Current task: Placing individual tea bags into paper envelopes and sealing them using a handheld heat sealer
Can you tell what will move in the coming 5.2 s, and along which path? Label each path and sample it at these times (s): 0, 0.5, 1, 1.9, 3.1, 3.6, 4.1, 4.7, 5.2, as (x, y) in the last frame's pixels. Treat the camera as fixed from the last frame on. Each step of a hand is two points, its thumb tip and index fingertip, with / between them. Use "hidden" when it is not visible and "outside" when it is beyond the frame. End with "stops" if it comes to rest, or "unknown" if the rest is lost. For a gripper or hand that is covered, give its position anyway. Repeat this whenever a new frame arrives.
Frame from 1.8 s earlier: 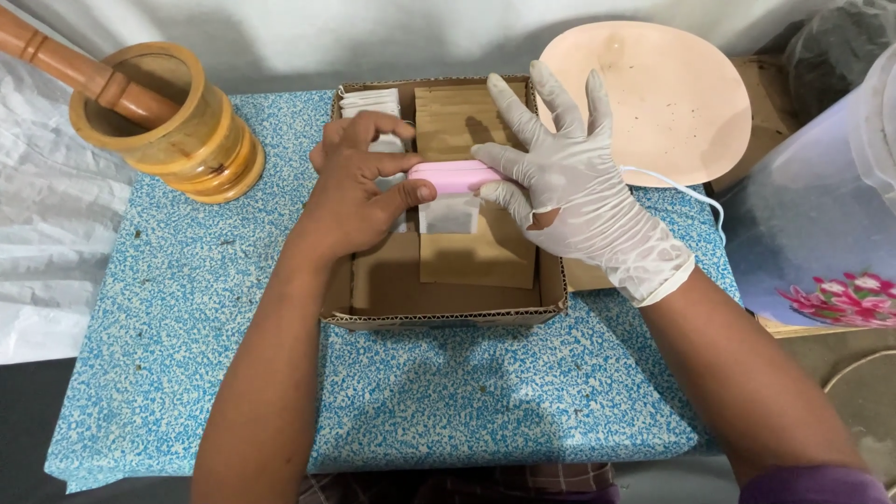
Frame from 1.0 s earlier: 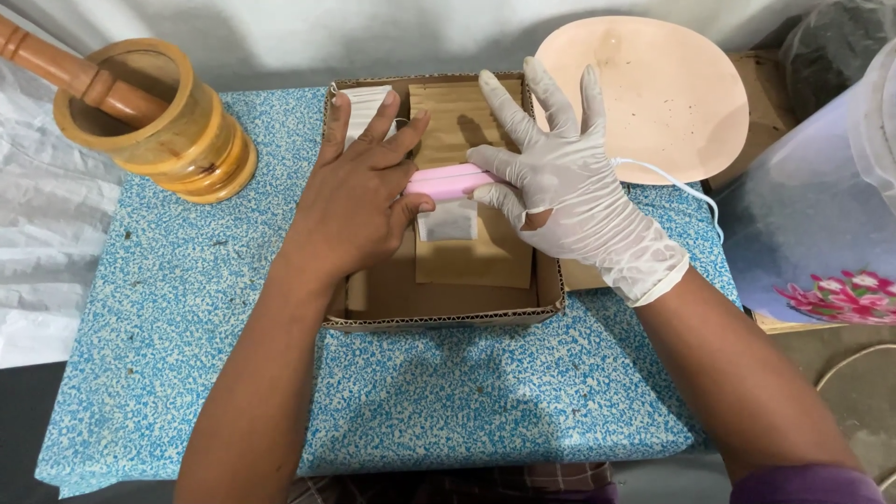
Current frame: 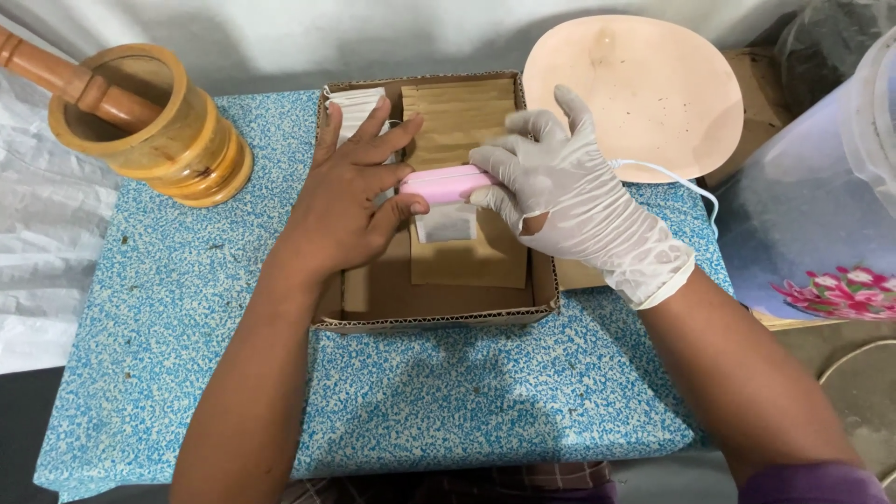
pink handheld heat sealer: (445, 183) (461, 176) (464, 184) (685, 235) (688, 211) (711, 276) stops
white tea bag: (447, 221) (455, 261) stops
brown paper envelope: (580, 273) (580, 273) (580, 273) (580, 273) (580, 273) (580, 273) (571, 247) (624, 199) (495, 112)
left hand: (427, 202)/(425, 181) (431, 209)/(425, 132) (436, 215)/(437, 146) (670, 259)/(697, 222) (592, 246)/(609, 211) (580, 240)/(617, 175) (574, 234)/(598, 175) (628, 178)/(638, 142) (457, 102)/(435, 64)
right hand: (474, 195)/(480, 157) (488, 202)/(483, 140) (485, 213)/(481, 146) (676, 263)/(721, 220) (640, 250)/(655, 225) (593, 273)/(618, 248) (583, 276)/(598, 246) (643, 220)/(656, 199) (534, 136)/(592, 113)

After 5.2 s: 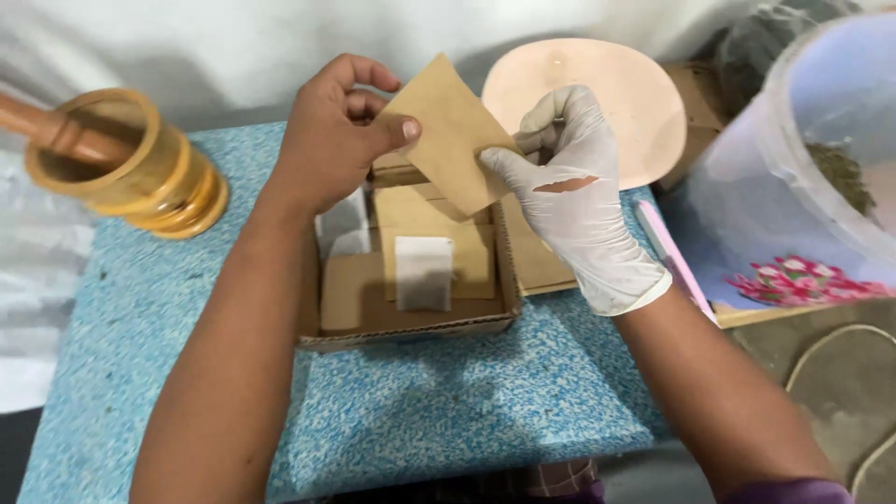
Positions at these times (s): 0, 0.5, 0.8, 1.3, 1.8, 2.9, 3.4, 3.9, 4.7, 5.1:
brown paper envelope: (448, 134) (317, 234) (307, 244) (304, 206) (308, 178) (313, 140) (325, 154) (323, 157) (330, 162) (318, 154)
left hand: (414, 127)/(392, 94) (347, 191)/(330, 147) (351, 205)/(344, 155) (373, 223)/(332, 154) (382, 207)/(337, 140) (403, 199)/(324, 75) (396, 210)/(340, 84) (394, 203)/(390, 120) (380, 203)/(377, 137) (390, 202)/(356, 98)
right hand: (486, 154)/(535, 131) (398, 187)/(411, 89) (391, 188)/(375, 139) (376, 176)/(382, 139) (380, 149)/(388, 113) (383, 140)/(389, 110) (385, 149)/(385, 111) (386, 150)/(390, 119) (399, 136)/(399, 92) (404, 148)/(390, 74)

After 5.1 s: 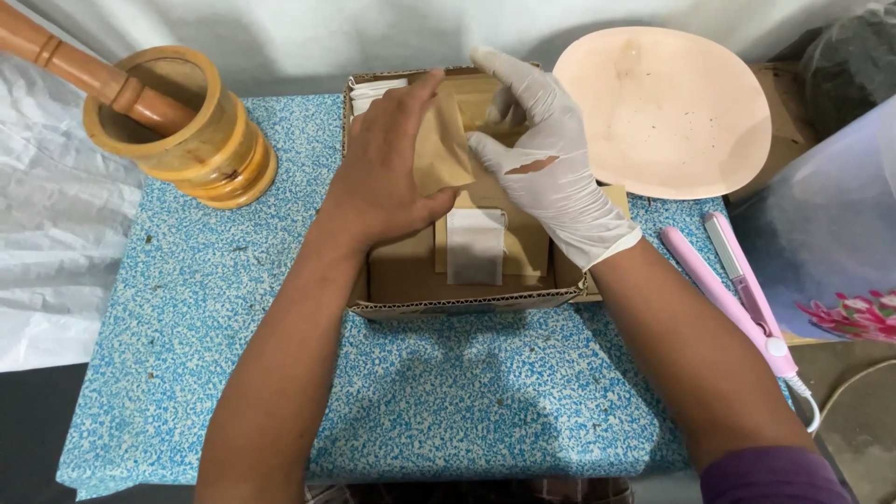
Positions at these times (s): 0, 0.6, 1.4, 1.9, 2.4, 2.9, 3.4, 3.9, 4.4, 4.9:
left hand: (457, 193)/(438, 78) (458, 191)/(440, 80) (453, 203)/(441, 82) (460, 211)/(437, 83) (456, 199)/(444, 102) (449, 196)/(432, 82) (448, 199)/(436, 82) (439, 206)/(444, 101) (453, 196)/(437, 95) (456, 190)/(425, 92)
right hand: (480, 137)/(480, 55) (468, 136)/(476, 57) (473, 131)/(492, 56) (473, 126)/(493, 53) (453, 145)/(474, 60) (468, 132)/(478, 50) (464, 127)/(476, 44) (481, 142)/(478, 42) (471, 155)/(473, 44) (499, 133)/(481, 65)

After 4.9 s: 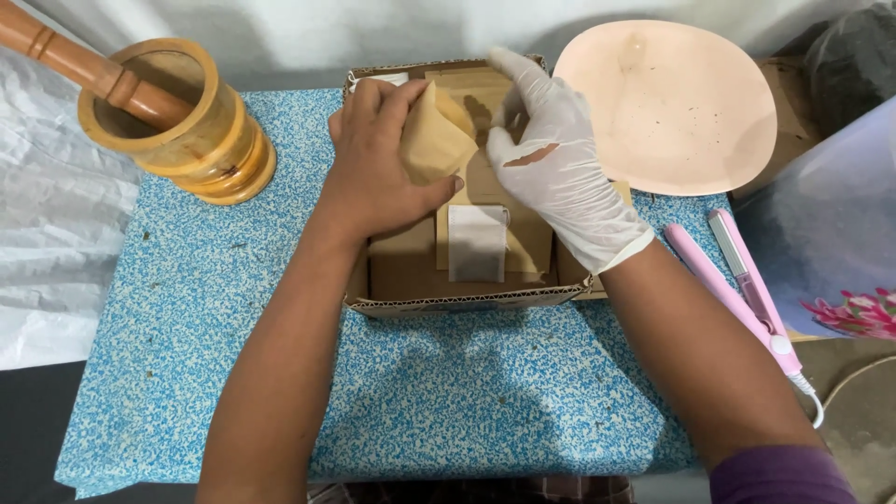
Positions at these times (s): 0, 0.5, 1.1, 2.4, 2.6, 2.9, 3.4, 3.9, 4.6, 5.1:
brown paper envelope: (437, 137) (428, 130) (414, 121) (454, 131) (455, 132) (457, 134) (459, 138) (453, 154) (442, 145) (459, 143)
left hand: (459, 185)/(428, 84) (464, 163)/(419, 74) (458, 145)/(407, 76) (451, 185)/(462, 106) (447, 178)/(462, 110) (446, 184)/(463, 113) (432, 178)/(463, 123) (436, 199)/(474, 130) (460, 195)/(438, 101) (450, 205)/(440, 96)
right hand: (504, 127)/(486, 57) (491, 188)/(482, 179) (453, 207)/(481, 211) (459, 154)/(448, 133) (462, 146)/(451, 132) (467, 152)/(447, 139) (466, 147)/(451, 137) (463, 154)/(451, 145) (500, 185)/(455, 135) (473, 114)/(484, 131)

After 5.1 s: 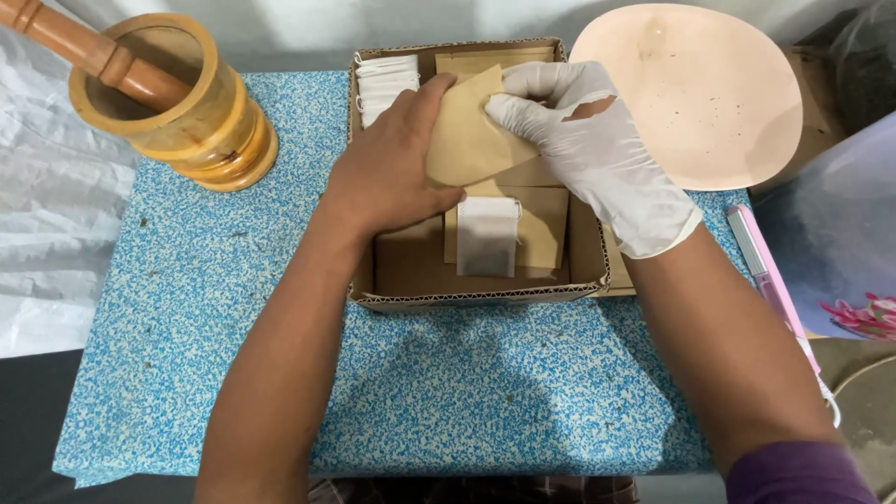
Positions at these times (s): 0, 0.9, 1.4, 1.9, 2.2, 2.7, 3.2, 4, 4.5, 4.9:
white tea bag: (487, 237) (487, 237) (487, 237) (487, 237) (493, 222) (498, 188) (495, 165) (510, 47) outside outside
brown paper envelope: (473, 132) (451, 152) (449, 151) (443, 150) (440, 148) (440, 142) (440, 135) (443, 132) (443, 134) (437, 129)
left hand: (462, 197)/(454, 82) (479, 206)/(450, 78) (483, 208)/(460, 93) (486, 205)/(451, 105) (482, 205)/(452, 104) (486, 201)/(449, 87) (484, 202)/(449, 86) (489, 187)/(448, 80) (488, 191)/(440, 92) (487, 180)/(441, 77)
right hand: (490, 101)/(501, 119) (477, 155)/(455, 111) (501, 115)/(498, 101) (492, 212)/(502, 187) (489, 200)/(508, 185) (498, 178)/(491, 146) (505, 165)/(487, 156) (518, 69)/outside (489, 23)/outside (482, 36)/outside

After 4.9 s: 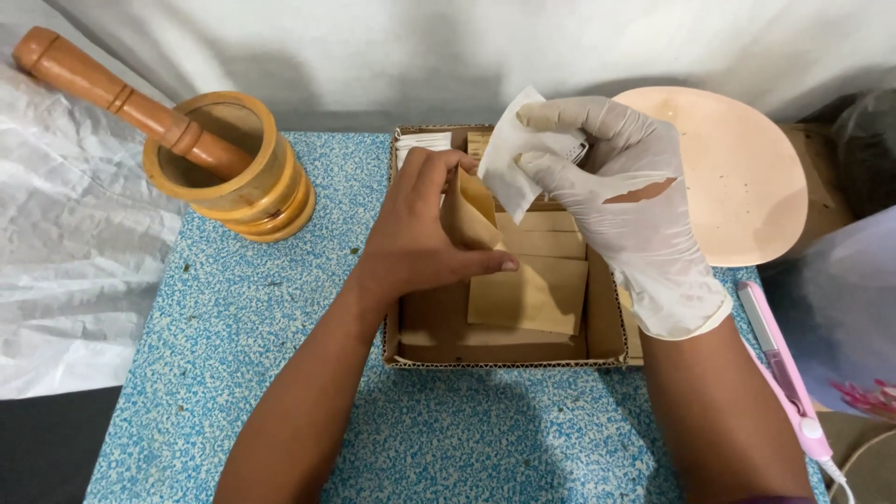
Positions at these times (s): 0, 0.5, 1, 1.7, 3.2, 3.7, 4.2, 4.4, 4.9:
white tea bag: (524, 154) (520, 159) (522, 162) (512, 160) (482, 187) hidden hidden hidden hidden
left hand: (516, 264)/(475, 167) (516, 266)/(473, 165) (518, 267)/(473, 163) (518, 273)/(479, 169) (518, 272)/(473, 158) (522, 274)/(479, 170) (516, 275)/(465, 156) (503, 257)/(468, 151) (501, 245)/(461, 145)
right hand: (522, 159)/(523, 118) (513, 160)/(522, 119) (513, 161)/(516, 129) (506, 162)/(514, 121) (491, 182)/(477, 148) (479, 220)/(461, 164) (497, 211)/(473, 161) (486, 214)/(463, 157) (484, 213)/(469, 155)

